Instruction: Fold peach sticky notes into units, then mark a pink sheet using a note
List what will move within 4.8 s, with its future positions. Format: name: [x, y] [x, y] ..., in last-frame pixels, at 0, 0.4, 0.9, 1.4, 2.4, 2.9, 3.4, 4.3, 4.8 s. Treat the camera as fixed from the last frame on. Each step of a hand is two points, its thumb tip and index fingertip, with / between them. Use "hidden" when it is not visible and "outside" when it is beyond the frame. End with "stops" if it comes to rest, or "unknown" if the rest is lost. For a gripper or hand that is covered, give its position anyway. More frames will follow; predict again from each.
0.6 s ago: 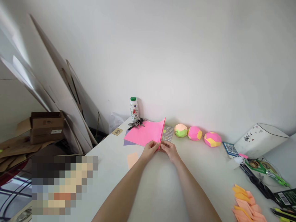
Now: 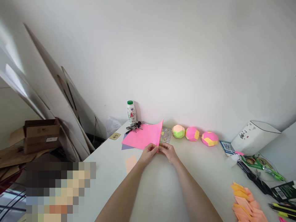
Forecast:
stack of colored paper with pink top sheet: [143, 136] [144, 136] [144, 136] [144, 136] [145, 137] [145, 137] [146, 137] [155, 132] [187, 128]
left hand: [158, 147]/[156, 151] [159, 148]/[156, 151] [158, 147]/[156, 151] [159, 148]/[157, 149] [155, 150]/[156, 141] [155, 151]/[156, 142] [155, 151]/[156, 143] [147, 148]/[149, 138] [148, 147]/[148, 141]
right hand: [159, 147]/[157, 144] [159, 147]/[157, 145] [159, 147]/[157, 144] [161, 144]/[159, 147] [161, 141]/[161, 139] unknown

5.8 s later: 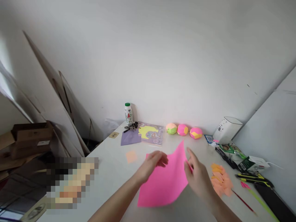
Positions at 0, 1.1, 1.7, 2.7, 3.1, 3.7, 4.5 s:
stack of colored paper with pink top sheet: [163, 182] [161, 211] [163, 194] [159, 212] [158, 216] [157, 218] [157, 218]
left hand: [161, 154]/[165, 162] [174, 193]/[183, 193] [179, 193]/[185, 213] [180, 201]/[182, 195] [181, 199]/[182, 197] [180, 198]/[181, 196] [179, 195]/[181, 199]
right hand: [186, 163]/[184, 149] [183, 194]/[178, 187] [191, 183]/[181, 179] [181, 204]/[181, 200] [179, 207]/[180, 200] stops

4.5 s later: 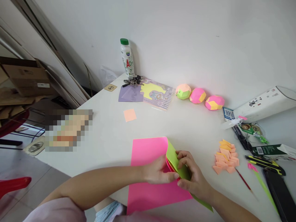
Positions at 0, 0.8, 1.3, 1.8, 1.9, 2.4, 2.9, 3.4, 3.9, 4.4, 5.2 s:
right hand: [177, 182]/[180, 171] [178, 175]/[180, 171] [178, 175]/[180, 171] [177, 177]/[180, 172] [177, 176]/[179, 171] [178, 174]/[179, 172] [177, 174]/[179, 172] [175, 179]/[180, 174] [178, 185]/[180, 173] [179, 188]/[180, 173] [178, 180]/[181, 173]

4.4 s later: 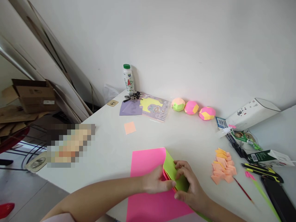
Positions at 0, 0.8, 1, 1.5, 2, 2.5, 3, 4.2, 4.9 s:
stack of colored paper with pink top sheet: [152, 195] [151, 194] [151, 195] [152, 195] [152, 194] [171, 172] [169, 170] [171, 169] [168, 166]
pile of folded peach paper units: [223, 166] [223, 166] [223, 166] [223, 166] [223, 166] [223, 166] [224, 161] [239, 158] [239, 158]
left hand: [179, 184]/[181, 182] [180, 185]/[179, 184] [181, 184]/[181, 183] [179, 185]/[183, 181] [178, 191]/[185, 185] [170, 216]/[182, 188] [166, 210]/[182, 185] [166, 174]/[174, 166] [165, 161]/[163, 161]
right hand: [176, 196]/[178, 182] [175, 189]/[178, 182] [176, 189]/[178, 182] [178, 187]/[178, 182] [179, 186]/[179, 181] [200, 149]/[195, 156] [208, 166]/[209, 156] [171, 132]/[171, 123] [173, 151]/[170, 147]

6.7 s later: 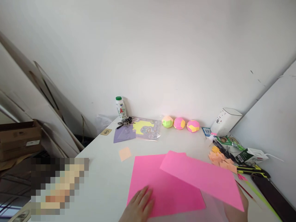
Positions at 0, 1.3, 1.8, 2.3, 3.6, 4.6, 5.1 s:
stack of colored paper with pink top sheet: [160, 185] [122, 119] [135, 135] stops
single pink paper sheet: [203, 176] hidden [245, 187] hidden [185, 197] stops
left hand: outside/[156, 200] [101, 142]/[104, 131] [134, 147]/[134, 143] [135, 147]/[137, 141] [149, 181]/[156, 187] [151, 190]/[152, 190] outside/[175, 197]

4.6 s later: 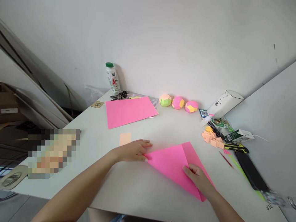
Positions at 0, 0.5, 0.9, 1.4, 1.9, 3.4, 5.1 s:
single pink paper sheet: [179, 166] [178, 166] [177, 166] [174, 164] [172, 163] [171, 156] [171, 157]
left hand: [148, 159]/[148, 158] [162, 185]/[169, 165] [160, 172]/[166, 161] [161, 176]/[164, 160] [161, 178]/[161, 159] [160, 177]/[158, 155] [160, 180]/[155, 155]
right hand: [183, 165]/[191, 175] [182, 165]/[177, 157] [182, 159]/[178, 154] stops

